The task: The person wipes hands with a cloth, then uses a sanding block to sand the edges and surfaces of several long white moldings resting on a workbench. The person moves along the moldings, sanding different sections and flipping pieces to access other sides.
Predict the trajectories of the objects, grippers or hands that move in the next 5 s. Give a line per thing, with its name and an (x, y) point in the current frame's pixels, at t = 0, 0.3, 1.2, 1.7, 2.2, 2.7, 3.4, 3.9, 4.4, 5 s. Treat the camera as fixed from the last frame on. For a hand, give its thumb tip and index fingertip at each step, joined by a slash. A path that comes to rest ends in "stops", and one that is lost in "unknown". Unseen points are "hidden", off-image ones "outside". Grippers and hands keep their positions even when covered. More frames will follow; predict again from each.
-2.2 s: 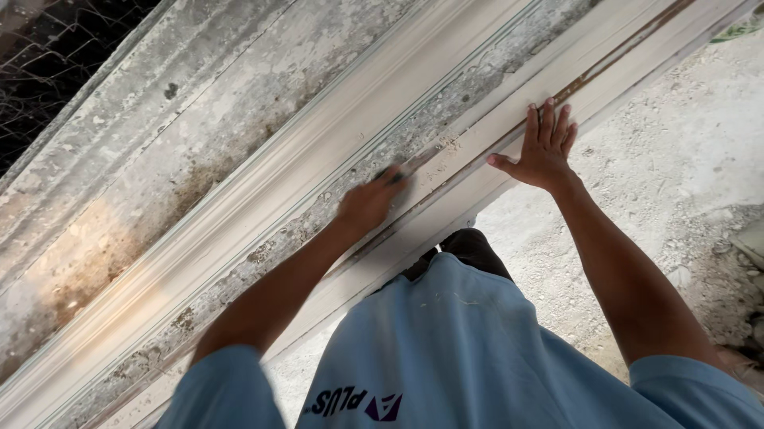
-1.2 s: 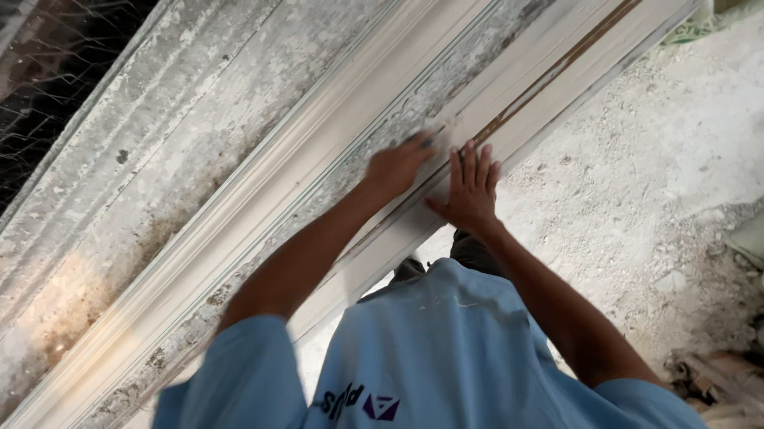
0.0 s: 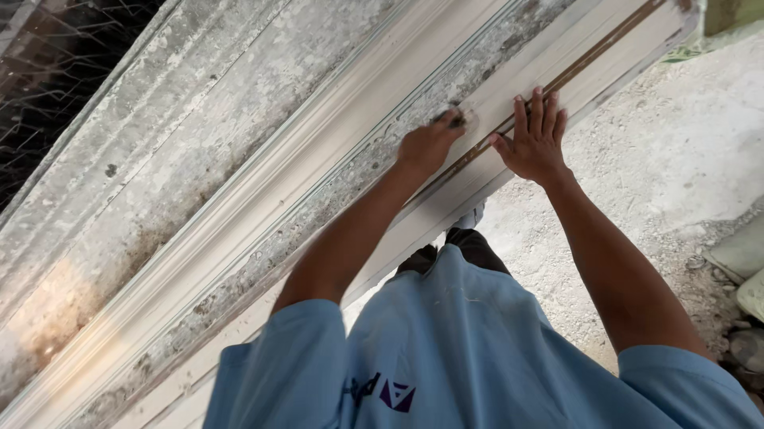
putty knife with purple and yellow handle: (446, 122) (332, 222) (384, 174) (464, 110) (443, 136) (493, 93) (472, 103) (450, 125) (433, 138) (483, 94)
left hand: (428, 152)/(452, 141) (328, 243)/(353, 224) (380, 199)/(403, 179) (450, 131)/(480, 114) (430, 162)/(458, 145) (476, 122)/(501, 109) (468, 127)/(491, 110) (447, 141)/(472, 129) (432, 154)/(457, 139) (476, 111)/(505, 98)
right hand: (490, 140)/(517, 101) (491, 139)/(520, 100) (490, 139)/(518, 101) (513, 143)/(526, 104) (604, 46)/outside (604, 45)/(649, 1) (603, 45)/(652, 2) (602, 45)/(651, 3) (605, 45)/(652, 2) (600, 50)/(647, 6)

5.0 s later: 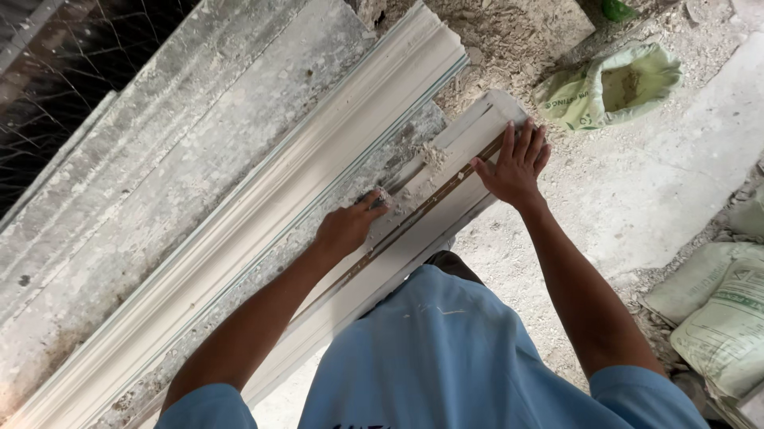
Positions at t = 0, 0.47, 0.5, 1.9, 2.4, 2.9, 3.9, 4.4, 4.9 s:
putty knife with purple and yellow handle: (371, 203) (397, 179) (384, 189) (420, 159) (409, 169) (442, 149) (482, 105) (484, 102) (402, 172)
left hand: (365, 218)/(391, 206) (389, 200)/(413, 186) (378, 208)/(401, 195) (410, 176)/(431, 165) (405, 188)/(429, 175) (429, 166)/(455, 158) (467, 123)/(493, 114) (471, 126)/(494, 104) (403, 196)/(418, 172)

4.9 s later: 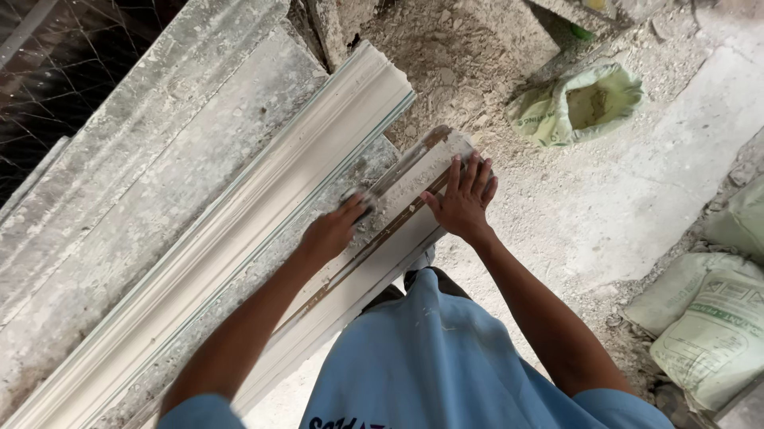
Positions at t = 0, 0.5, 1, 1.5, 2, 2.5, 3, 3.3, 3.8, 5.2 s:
putty knife with purple and yellow handle: (355, 205) (330, 211) (333, 208) (404, 138) (399, 141) (369, 150) (387, 146) (361, 159) (314, 342) (270, 268)
left hand: (357, 228)/(370, 204) (335, 225)/(338, 208) (335, 221)/(335, 215) (404, 143)/(400, 150) (397, 147)/(391, 157) (358, 166)/(349, 153) (378, 192)/(385, 153) (341, 185)/(356, 162) (321, 353)/(309, 335) (272, 279)/(275, 268)
right hand: (424, 195)/(459, 160) (427, 195)/(460, 158) (426, 194)/(460, 157) (425, 195)/(458, 159) (425, 195)/(459, 158) (426, 194)/(460, 157) (427, 192)/(462, 155) (438, 188)/(465, 153) (378, 272)/(379, 264) (403, 284)/(402, 272)

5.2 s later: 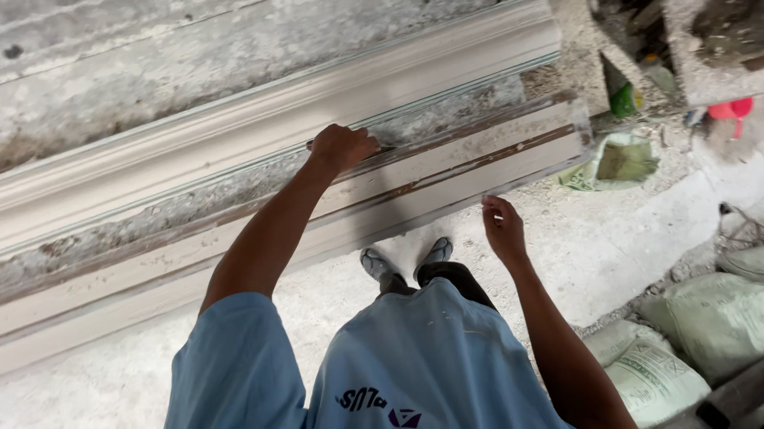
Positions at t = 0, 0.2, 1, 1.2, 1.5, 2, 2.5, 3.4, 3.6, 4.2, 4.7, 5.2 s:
putty knife with purple and yellow handle: (364, 145) (374, 145) (584, 168) (585, 168) (588, 173) (586, 164) (579, 146) (579, 139) (569, 114) (580, 120) (578, 117) (586, 148)
left hand: (366, 155)/(365, 149) (382, 148)/(378, 143) (582, 201)/(587, 166) (591, 200)/(589, 164) (599, 193)/(588, 162) (603, 184)/(584, 156) (598, 169)/(578, 142) (594, 150)/(574, 124) (582, 136)/(567, 112) (593, 146)/(582, 117) (590, 146)/(580, 118) (598, 164)/(585, 136)
right hand: (487, 208)/(486, 200) (514, 203)/(513, 194) (600, 144)/(569, 154) (599, 139)/(570, 152) (598, 135)/(571, 150) (593, 135)/(569, 150) (590, 137)/(565, 152) (596, 137)/(566, 152) (597, 137)/(567, 152) (596, 138)/(568, 152) (598, 139)/(566, 153) (602, 139)/(570, 152)

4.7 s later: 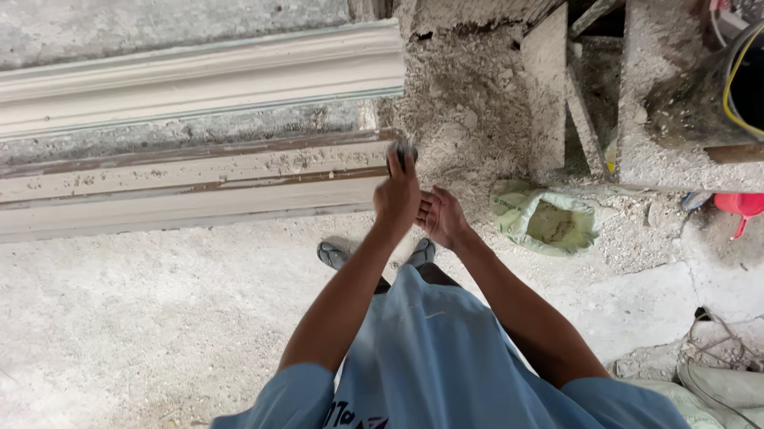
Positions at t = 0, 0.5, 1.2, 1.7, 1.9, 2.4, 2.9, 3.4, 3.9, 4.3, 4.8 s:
putty knife with purple and yellow handle: (401, 157) (404, 191) (400, 163) (401, 159) (389, 219) (401, 201) (396, 209) (440, 229) (429, 203) (426, 173) (429, 146)
left hand: (409, 191)/(403, 159) (413, 212)/(406, 179) (410, 194)/(399, 167) (407, 184)/(403, 156) (393, 240)/(396, 210) (391, 229)/(401, 206) (393, 225)/(407, 204) (417, 219)/(424, 211) (335, 162)/(317, 140) stops
right hand: (436, 187)/(409, 193) (437, 188)/(409, 193) (437, 188)/(409, 192) (439, 187)/(413, 190) (447, 195)/(423, 196) (440, 201)/(424, 202) (449, 210)/(444, 217) (442, 226)/(431, 219) (430, 212)/(432, 211) (431, 184)/(430, 183) (431, 159)/(431, 160)

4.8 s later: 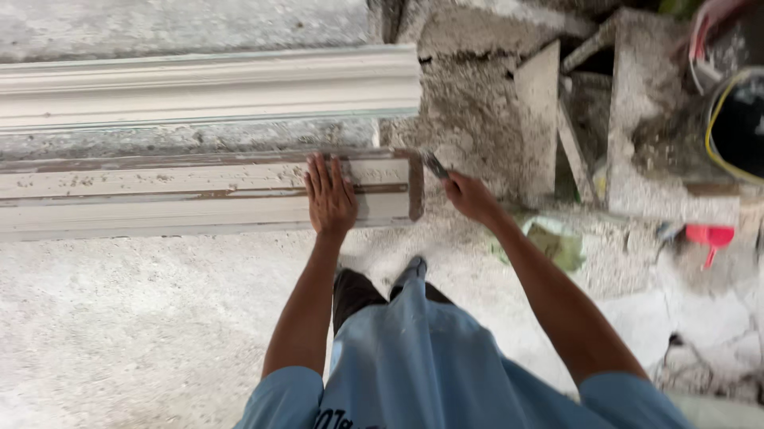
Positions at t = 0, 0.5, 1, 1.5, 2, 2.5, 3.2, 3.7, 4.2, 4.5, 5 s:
putty knife with purple and yellow handle: (441, 172) (384, 176) (178, 251) (13, 328) outside outside outside outside outside outside outside
left hand: (346, 178)/(333, 155) (307, 209)/(294, 192) (117, 347)/(131, 341) (60, 410)/(81, 398) outside outside outside outside outside outside outside
right hand: (443, 184)/(441, 185) (377, 178)/(383, 186) (177, 261)/(185, 260) (9, 336)/(25, 331) outside outside outside outside outside outside outside

